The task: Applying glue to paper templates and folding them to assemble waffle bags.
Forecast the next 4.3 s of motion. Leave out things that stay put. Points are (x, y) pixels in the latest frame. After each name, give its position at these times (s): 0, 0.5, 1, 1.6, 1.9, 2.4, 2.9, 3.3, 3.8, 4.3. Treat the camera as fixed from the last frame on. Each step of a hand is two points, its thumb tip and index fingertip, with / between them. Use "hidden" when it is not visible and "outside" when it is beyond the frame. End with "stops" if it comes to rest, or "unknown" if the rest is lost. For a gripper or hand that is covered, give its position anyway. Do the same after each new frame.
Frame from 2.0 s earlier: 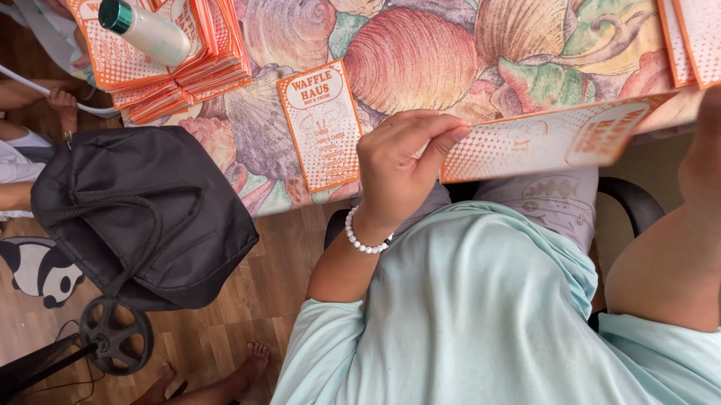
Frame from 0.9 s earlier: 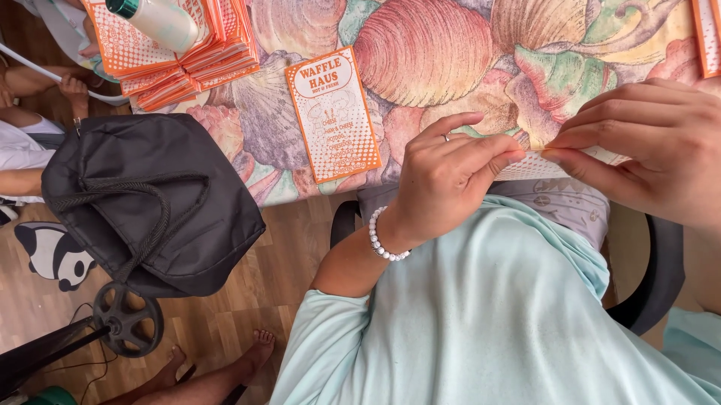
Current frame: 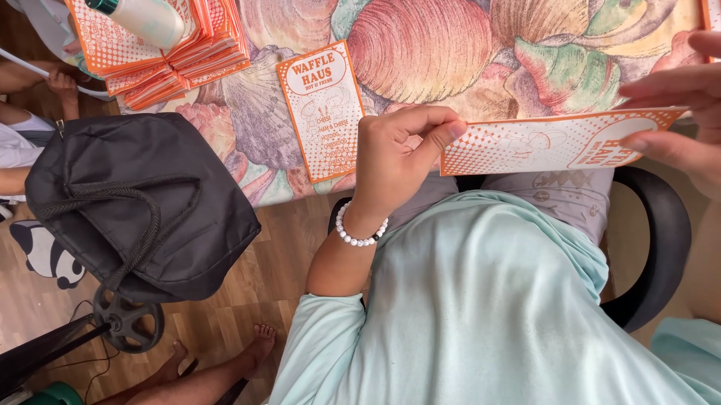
orange and white Waffle Haus paper bag: (552, 143) (548, 155) (549, 128) (513, 157) (500, 129) (513, 98) (512, 96) (510, 95) (517, 93) (505, 96)
left hand: (462, 123)/(458, 126) (461, 127)/(457, 125) (463, 133)/(460, 127) (469, 135)/(463, 133) (429, 119)/(425, 115) (434, 84)/(431, 84) (478, 142)/(459, 84) (480, 160)/(458, 86) stops
right hand: (633, 147)/(683, 38) (636, 105)/(638, 98) (625, 140)/(644, 122) (530, 116)/(549, 115) (675, 73)/(672, 87) (567, 42)/(566, 26) (527, 73)/(520, 39) (532, 75)/(509, 48) (552, 72)/(531, 38) (523, 75)/(492, 59)

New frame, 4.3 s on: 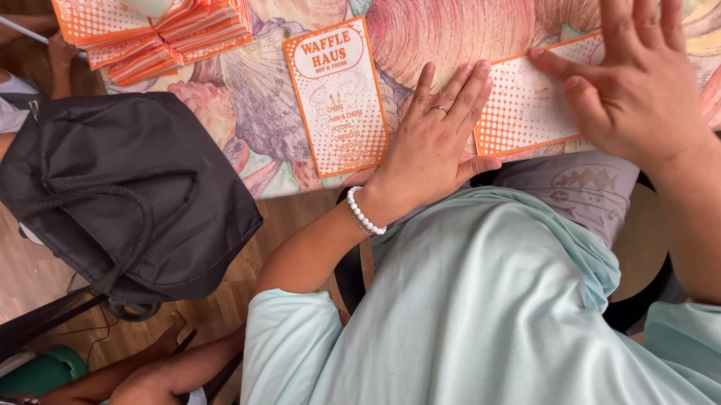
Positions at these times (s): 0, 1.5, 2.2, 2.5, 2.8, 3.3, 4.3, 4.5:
orange and white Waffle Haus paper bag: (545, 97) (570, 95) (630, 123) (625, 143) (613, 155) (610, 166) (563, 178) (586, 173)
left hand: (507, 166)/(491, 82) (524, 166)/(495, 99) (589, 121)/(580, 101) (593, 142)/(594, 135) (592, 161)/(588, 155) (588, 164)/(584, 157) (558, 160)/(551, 155) (560, 164)/(551, 163)
right hand: (569, 75)/(533, 51) (714, 101)/(689, 140) (643, 163)/(683, 144) (687, 113)/outside (637, 116)/(632, 118) (641, 118)/(641, 121) (565, 137)/(581, 127) (607, 123)/(620, 118)

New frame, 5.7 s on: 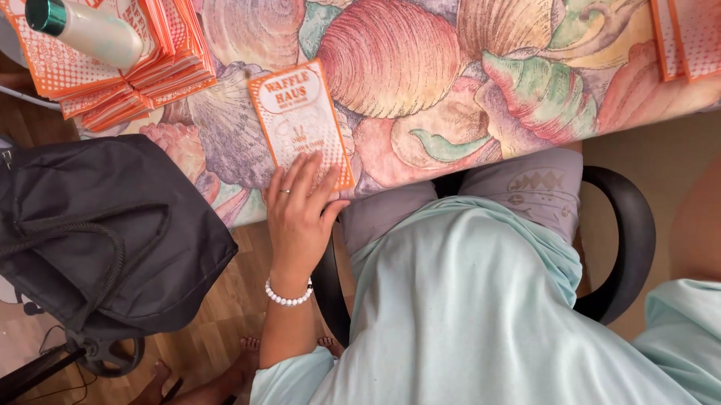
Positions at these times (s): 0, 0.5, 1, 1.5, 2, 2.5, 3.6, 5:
orange and white Waffle Haus paper bag: (300, 129) (350, 102) (504, 47) (499, 76) (486, 73) (492, 70) (482, 82) (483, 89)
white glue bottle with red label and nozzle: hidden hidden hidden (530, 144) (580, 65) (619, 20) (514, 123) (537, 117)
left hand: (352, 200)/(339, 170) (386, 160)/(382, 158) (518, 104)/(495, 112) (425, 121)/(407, 111) (438, 178)/(422, 119) (438, 191)/(431, 141) (410, 176)/(435, 154) (413, 179)/(434, 157)

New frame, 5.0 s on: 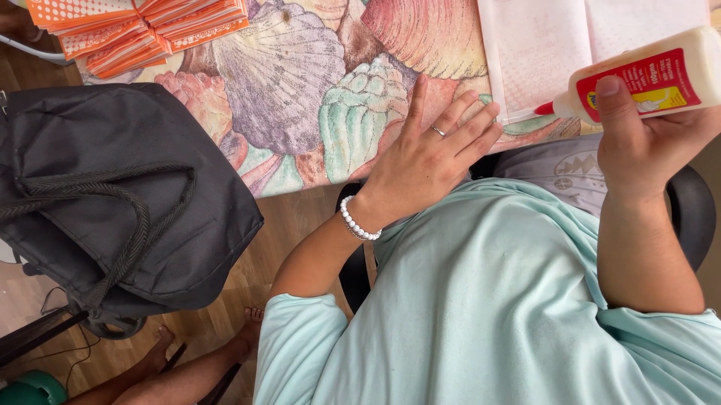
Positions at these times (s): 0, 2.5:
white glue bottle with red label and nozzle: (636, 82) (685, 63)
right hand: (606, 76)/(629, 72) (664, 51)/(693, 29)

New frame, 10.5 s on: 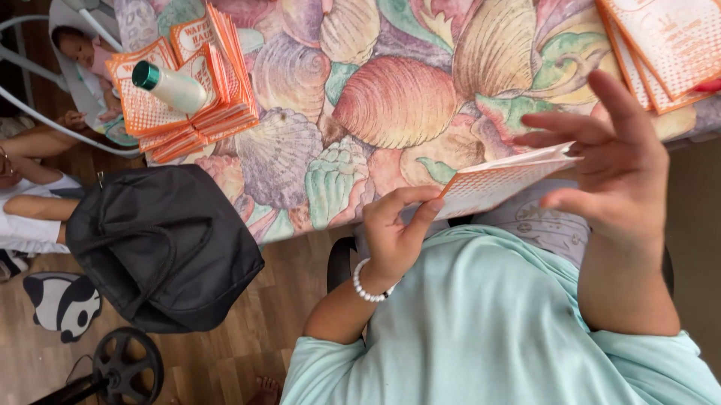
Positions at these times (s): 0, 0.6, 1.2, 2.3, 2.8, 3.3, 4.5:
orange and white Waffle Haus paper bag: (501, 182) (513, 176) (487, 169) (485, 158) stops
left hand: (436, 200)/(436, 194) (468, 172)/(466, 163) (437, 139)/(432, 127) (464, 181)/(452, 132) (462, 181)/(453, 134) (461, 181)/(453, 134) (465, 183)/(450, 142)
right hand: (554, 207)/(606, 74) (546, 170)/(627, 88) (503, 117)/(525, 66) (482, 132)/(473, 111) (480, 132)/(468, 103) (496, 124)/(475, 111) (583, 128)/(591, 94)

